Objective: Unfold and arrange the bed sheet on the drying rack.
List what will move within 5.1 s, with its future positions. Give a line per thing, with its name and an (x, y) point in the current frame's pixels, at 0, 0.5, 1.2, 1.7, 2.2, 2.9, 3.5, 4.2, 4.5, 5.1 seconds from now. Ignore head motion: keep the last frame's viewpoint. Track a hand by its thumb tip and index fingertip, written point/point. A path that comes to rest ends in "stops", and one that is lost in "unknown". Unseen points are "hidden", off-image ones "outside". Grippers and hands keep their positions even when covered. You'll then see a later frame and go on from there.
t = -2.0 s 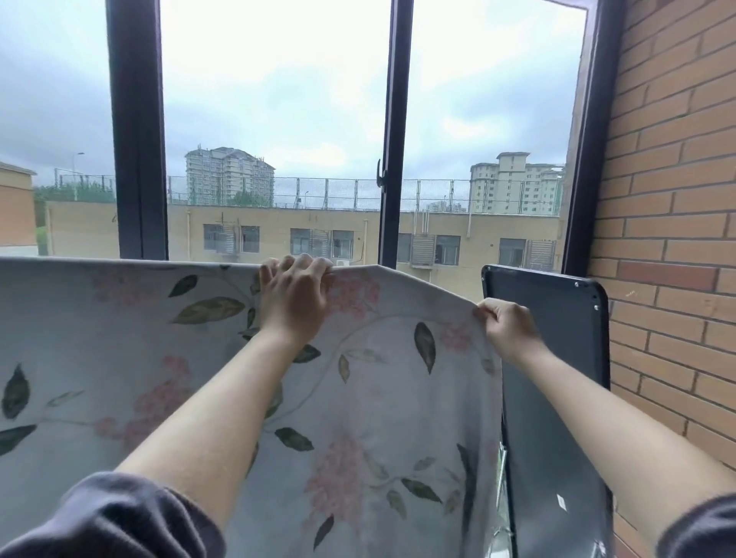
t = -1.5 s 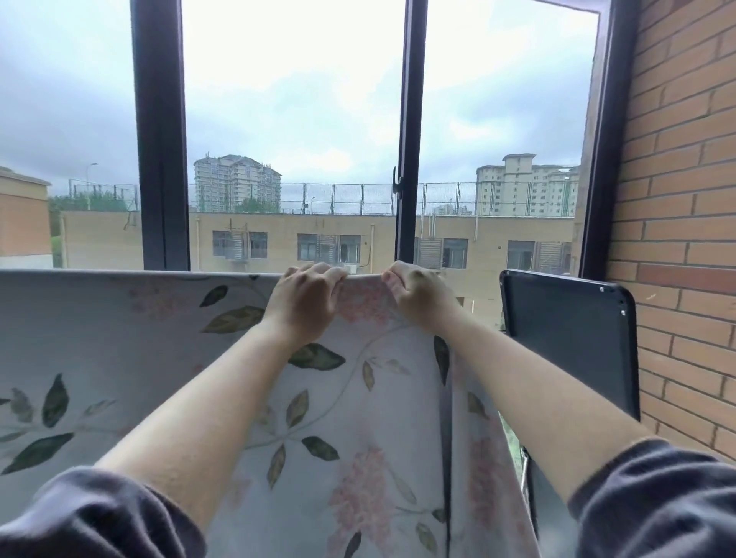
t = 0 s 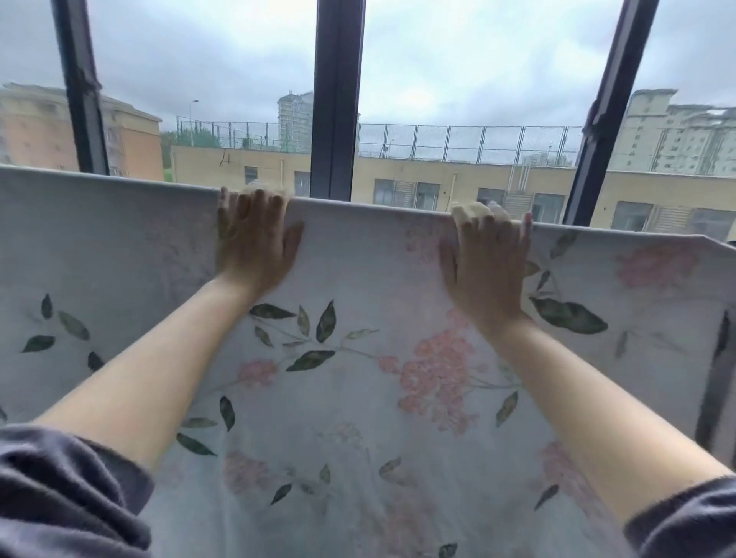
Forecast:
floral bed sheet: (357, 380) (321, 350) (321, 350) (321, 350) outside outside outside outside outside outside
left hand: (296, 220)/(282, 199) (164, 443)/(189, 417) outside outside outside outside outside outside outside outside
right hand: (451, 236)/(463, 212) (281, 466)/(286, 421) (56, 463)/(67, 417) outside outside outside outside outside outside outside

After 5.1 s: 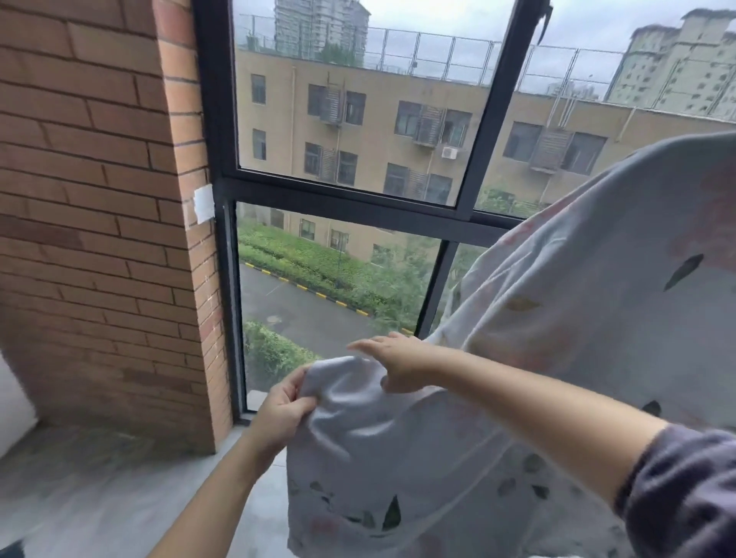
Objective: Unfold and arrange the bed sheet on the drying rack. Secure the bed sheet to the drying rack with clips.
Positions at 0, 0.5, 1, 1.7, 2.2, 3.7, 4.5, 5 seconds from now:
floral bed sheet: (575, 357) (509, 417) (667, 395) (725, 410) outside (703, 418) (724, 379) (723, 344)
left hand: (318, 406)/(336, 374) (304, 404)/(307, 408) (457, 373)/(458, 376) (500, 249)/(506, 240) (517, 271)/(517, 260) (505, 340)/(482, 325) (460, 363)/(501, 354) (484, 324)/(460, 276)
right hand: (388, 376)/(351, 346) (339, 389)/(354, 388) (554, 323)/(556, 332) (619, 346)/(615, 326) (634, 326)/(614, 303) (579, 316)/(561, 321) (511, 347)/(540, 331) (520, 331)/(501, 287)

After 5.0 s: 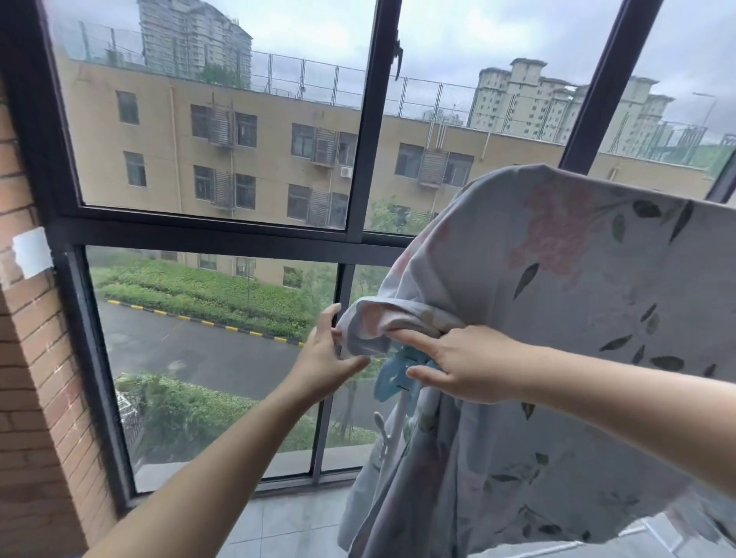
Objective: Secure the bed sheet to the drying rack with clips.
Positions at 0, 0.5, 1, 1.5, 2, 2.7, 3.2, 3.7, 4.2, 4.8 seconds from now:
floral bed sheet: (563, 334) (565, 346) (574, 347) stops
large blue plastic clip: (405, 339) (405, 339) (405, 339) (405, 339) (405, 339) (419, 344) (420, 339) (421, 346) (414, 336) (367, 321)
large blue plastic clip: (399, 375) (399, 375) (399, 375) (399, 375) (399, 375) (409, 359) (408, 357) (404, 363) (395, 375) (375, 374)
left hand: (372, 355)/(345, 308) (419, 164)/(425, 159) (453, 212)/(459, 222) (401, 312)/(398, 313) (384, 319)/(391, 313) (421, 308)/(422, 327) (422, 318)/(435, 330) (427, 318)/(430, 329) (408, 305)/(409, 309) (351, 281)/(362, 295)
right hand: (400, 363)/(379, 319) (493, 210)/(504, 133) (523, 226)/(544, 155) (468, 336)/(462, 308) (367, 352)/(406, 341) (374, 357)/(417, 357) (379, 355)/(409, 356) (382, 361)/(408, 358) (378, 377)/(398, 366) (346, 388)/(378, 364)

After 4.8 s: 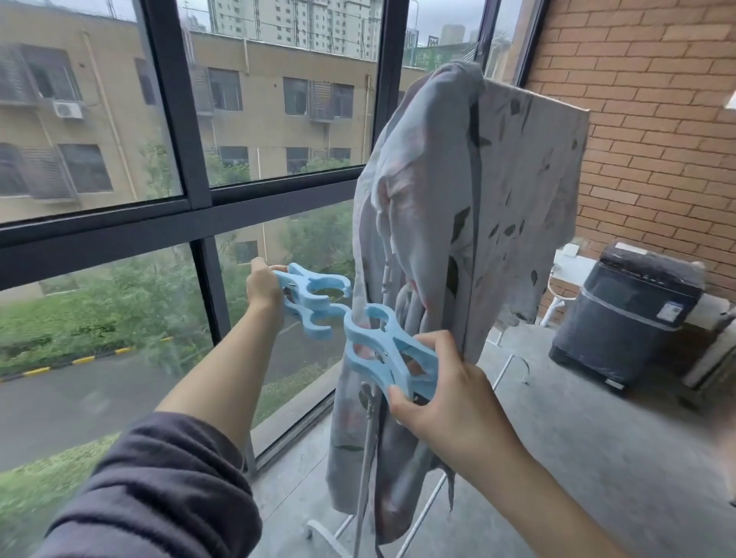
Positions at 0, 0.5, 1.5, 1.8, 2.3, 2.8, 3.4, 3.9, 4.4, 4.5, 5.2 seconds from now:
floral bed sheet: (471, 236) (471, 236) (471, 236) (471, 236) (483, 271) (484, 253) (498, 285) (672, 258) (672, 258) (672, 258) (671, 276)
large blue plastic clip: (311, 297) (245, 325) (232, 345) (238, 315) (273, 239) (279, 254) (64, 270) (1, 167) (30, 27) (158, 30) (434, 124)
large blue plastic clip: (391, 351) (349, 356) (326, 348) (334, 333) (316, 317) (284, 332) (138, 369) (130, 294) (189, 221) (265, 213) (465, 239)
left hand: (262, 259)/(287, 270) (168, 290)/(211, 295) (158, 309)/(207, 315) (151, 275)/(199, 284) (248, 143)/(268, 183) (300, 161)/(285, 198) (33, 126)/(40, 187) outside outside (121, 173)/(154, 193) (306, 269)/(281, 306)
right hand: (388, 385)/(407, 341) (353, 392)/(360, 336) (336, 370)/(332, 318) (349, 339)/(339, 293) (455, 118)/(480, 88) (435, 73)/(441, 89) (283, 396)/(300, 382) (50, 279)/(113, 191) (86, 131)/(116, 121) (186, 119)/(204, 119) (431, 174)/(408, 173)

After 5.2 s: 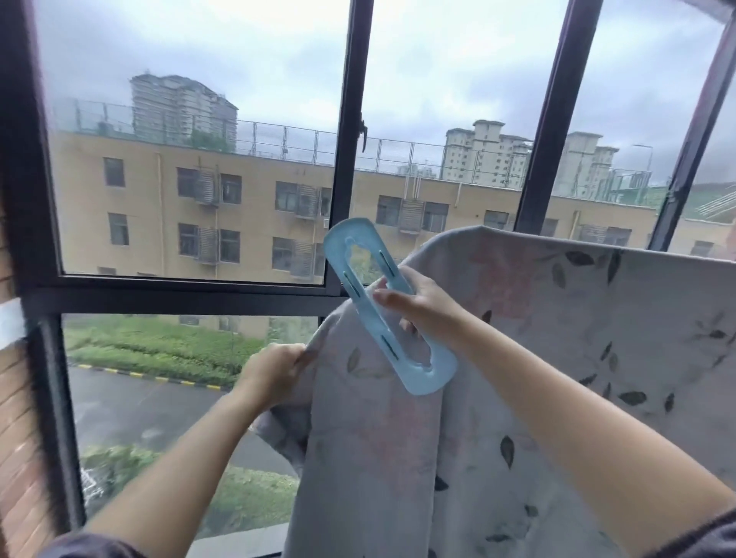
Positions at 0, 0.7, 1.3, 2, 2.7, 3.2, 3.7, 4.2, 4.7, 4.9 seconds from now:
floral bed sheet: (506, 426) (486, 450) (415, 445) (461, 448) (541, 433) (564, 417) (543, 401) (611, 393) stops
large blue plastic clip: (365, 262) (342, 317) (226, 331) (277, 324) (483, 325) (511, 318) (506, 294) (591, 329) (639, 357) (605, 356)
large blue plastic clip: (414, 351) (389, 407) (280, 418) (328, 408) (532, 404) (563, 398) (554, 375) (639, 402) (663, 392) (650, 377)
left hand: (319, 342)/(301, 364) (197, 439)/(191, 443) (110, 387)/(112, 396) (175, 406)/(182, 398) (296, 360)/(289, 352) (368, 296)/(374, 292) (432, 247)/(424, 250) (641, 305)/(570, 279) (656, 303)/(600, 333) (610, 308)/(566, 338)
right hand: (375, 293)/(376, 291) (349, 346)/(359, 343) (234, 362)/(248, 353) (286, 355)/(297, 342) (497, 354)/(495, 345) (532, 351)/(515, 335) (525, 328)/(516, 315) (605, 366)/(588, 343) (688, 396)/(631, 360) (681, 364)/(633, 359)

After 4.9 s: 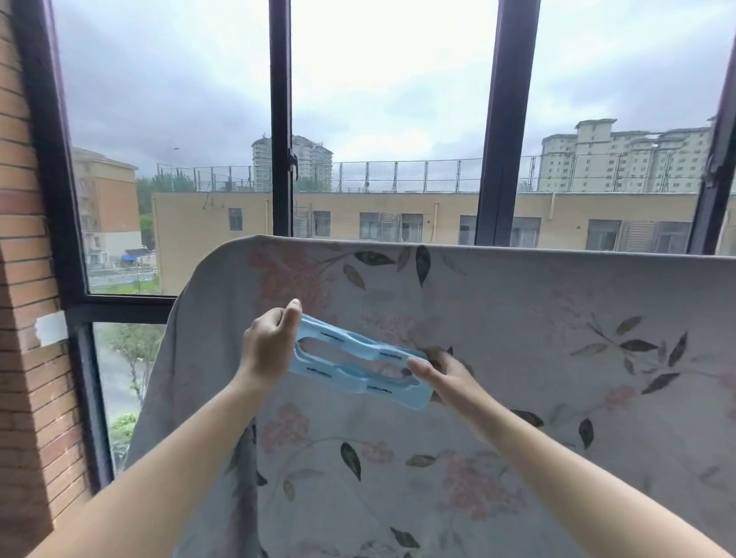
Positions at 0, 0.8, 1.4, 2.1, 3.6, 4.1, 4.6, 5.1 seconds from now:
floral bed sheet: (495, 391) (432, 386) (421, 406) (406, 389) (337, 436) (387, 439) (457, 411) (457, 411)
large blue plastic clip: (322, 349) (287, 362) (266, 357) (326, 476) (238, 456) (208, 411) (243, 406) (239, 307)
large blue plastic clip: (394, 375) (354, 336) (329, 341) (352, 441) (278, 418) (274, 387) (317, 410) (383, 378)
left hand: (294, 299)/(295, 331) (272, 254)/(268, 237) (217, 339)/(183, 316) (170, 379)/(166, 381) (51, 338)/(71, 334) (141, 377)/(137, 354) (187, 358)/(216, 380) (174, 258)/(200, 271)
right hand: (406, 360)/(404, 359) (349, 309)/(361, 305) (330, 325)/(343, 321) (353, 430)/(359, 405) (276, 406)/(287, 384) (270, 379)/(288, 355) (341, 378)/(346, 383) (422, 348)/(399, 371)

